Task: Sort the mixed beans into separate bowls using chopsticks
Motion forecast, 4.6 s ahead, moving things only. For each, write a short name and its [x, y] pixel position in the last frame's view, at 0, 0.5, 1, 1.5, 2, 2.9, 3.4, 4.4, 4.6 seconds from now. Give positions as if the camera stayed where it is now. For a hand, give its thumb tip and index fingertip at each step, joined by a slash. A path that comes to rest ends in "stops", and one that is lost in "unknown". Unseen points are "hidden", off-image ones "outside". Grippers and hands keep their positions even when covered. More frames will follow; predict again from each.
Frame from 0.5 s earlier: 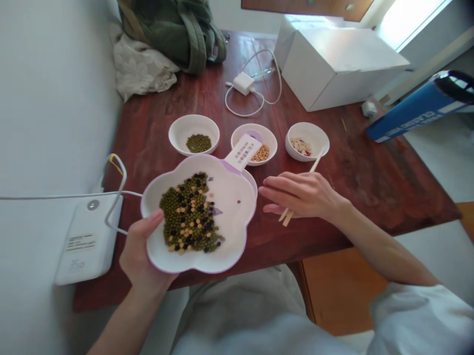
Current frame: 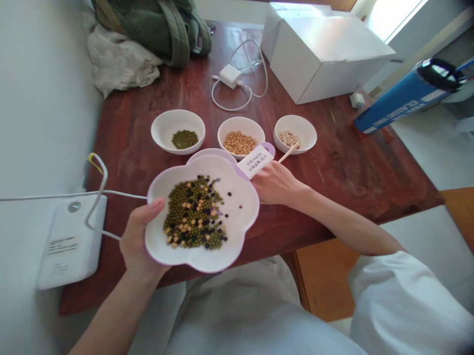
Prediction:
flower-shaped plate of mixed beans: [202, 212] [225, 161] [210, 156] [202, 162] [194, 156] [205, 157] stops
pair of wooden chopsticks: [277, 163] [275, 156] [288, 176] [307, 159] [291, 153] [290, 165] stops
white bowl of black beans: [213, 163] [231, 171] [251, 180] stops
left hand: [161, 195]/[168, 199] [189, 144]/[196, 148] [180, 152]/[197, 157] [175, 166]/[189, 171] [161, 158]/[176, 147] [173, 158]/[192, 145] stops
right hand: [246, 183]/[244, 182] [246, 178]/[250, 181] [261, 217]/[264, 195] [295, 175]/[278, 169] [324, 124]/[296, 153] [300, 145]/[278, 169] [301, 145]/[276, 169] stops

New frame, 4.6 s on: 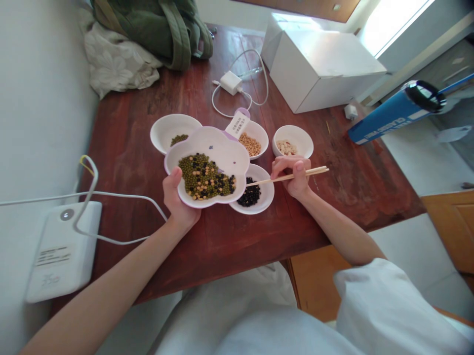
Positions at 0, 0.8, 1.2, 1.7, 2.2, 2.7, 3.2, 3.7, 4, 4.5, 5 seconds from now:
flower-shaped plate of mixed beans: [207, 167] [207, 167] [209, 169] [209, 171] [214, 164] [217, 167] [215, 163] [216, 163] [220, 167] [215, 165] [215, 165]
pair of wooden chopsticks: [288, 177] [287, 178] [288, 180] [283, 179] [267, 194] [270, 197] [273, 189] [282, 171] [287, 164] [290, 148] [287, 148]
left hand: [175, 166]/[192, 155] [176, 167]/[195, 161] [179, 167]/[195, 163] [176, 166]/[194, 164] [181, 161]/[199, 157] [193, 170]/[205, 159] [197, 168]/[204, 155] [175, 161]/[204, 156] [205, 188]/[205, 157] [189, 169]/[207, 157] [185, 165]/[211, 162]
right hand: [298, 163]/[272, 182] [292, 163]/[270, 182] [291, 168]/[269, 183] [286, 160]/[273, 188] [277, 181]/[264, 205] [281, 181]/[264, 203] [300, 166]/[270, 198] [323, 142]/[287, 175] [317, 148]/[278, 169] [282, 159]/[275, 166] [275, 162]/[271, 168]

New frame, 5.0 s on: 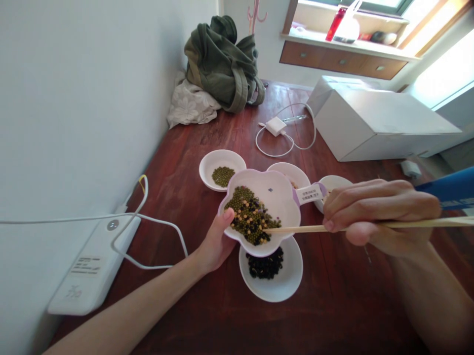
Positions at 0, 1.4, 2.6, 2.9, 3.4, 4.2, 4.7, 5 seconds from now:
pair of wooden chopsticks: [367, 227] [353, 228] [347, 228] [363, 216] [343, 225] [344, 225] [344, 223] [337, 225]
left hand: [232, 207]/[254, 205] [238, 214]/[256, 207] stops
right hand: [351, 242]/[336, 241] [345, 252]/[329, 241] [347, 256]/[330, 242] [360, 221]/[346, 228] [331, 246]/[323, 237] [345, 247]/[329, 239] [349, 241]/[330, 236] [338, 235]/[324, 233]

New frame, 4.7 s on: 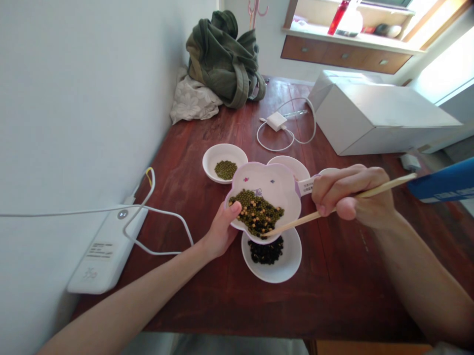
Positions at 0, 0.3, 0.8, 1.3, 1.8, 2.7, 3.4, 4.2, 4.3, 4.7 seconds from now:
pair of wooden chopsticks: [338, 206] [332, 208] [345, 206] [338, 208] [355, 202] [353, 218] [346, 220] [350, 216] [346, 218] [338, 219]
left hand: [241, 202]/[259, 191] [242, 203]/[260, 194] [242, 202]/[259, 194] [242, 202]/[258, 192] [242, 202]/[258, 191] [230, 193]/[252, 189] [232, 194]/[251, 187] [234, 195]/[251, 190] stops
right hand: [341, 220]/[326, 220] [332, 216]/[320, 217] [351, 211]/[332, 216] [332, 218]/[323, 220] [374, 209]/[341, 214] [369, 233]/[314, 226] [363, 227]/[308, 228] [368, 224]/[314, 227] [361, 227]/[311, 227] [339, 239]/[306, 228]

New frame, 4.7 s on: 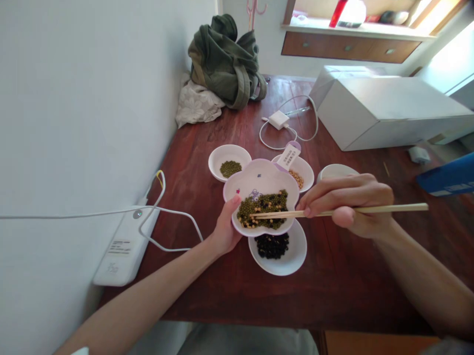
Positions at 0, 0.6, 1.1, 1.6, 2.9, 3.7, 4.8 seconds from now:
pair of wooden chopsticks: [338, 212] [348, 210] [346, 209] [335, 205] [344, 199] [342, 201] [373, 208]
left hand: [241, 195]/[259, 191] [246, 198]/[257, 183] [246, 200]/[258, 184] [248, 202]/[255, 182] [248, 200]/[258, 183] stops
right hand: [338, 229]/[308, 222] [354, 225]/[319, 223] [349, 223]/[318, 224] [344, 209]/[318, 222] [347, 193]/[322, 211] [353, 197]/[327, 217] [341, 206]/[336, 220]

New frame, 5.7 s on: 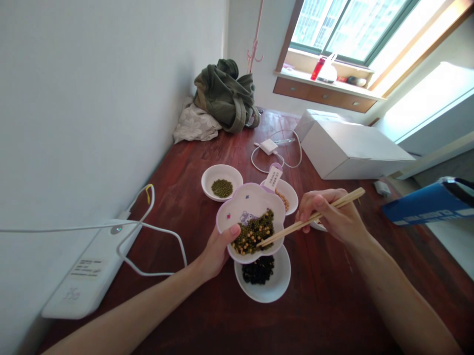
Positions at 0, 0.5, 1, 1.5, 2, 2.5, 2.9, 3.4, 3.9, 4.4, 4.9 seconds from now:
pair of wooden chopsticks: [311, 219] [317, 219] [330, 217] [324, 218] [322, 221] stops
right hand: [313, 200]/[303, 222] [322, 201]/[310, 224] [340, 201]/[317, 224] [321, 206]/[312, 228] stops

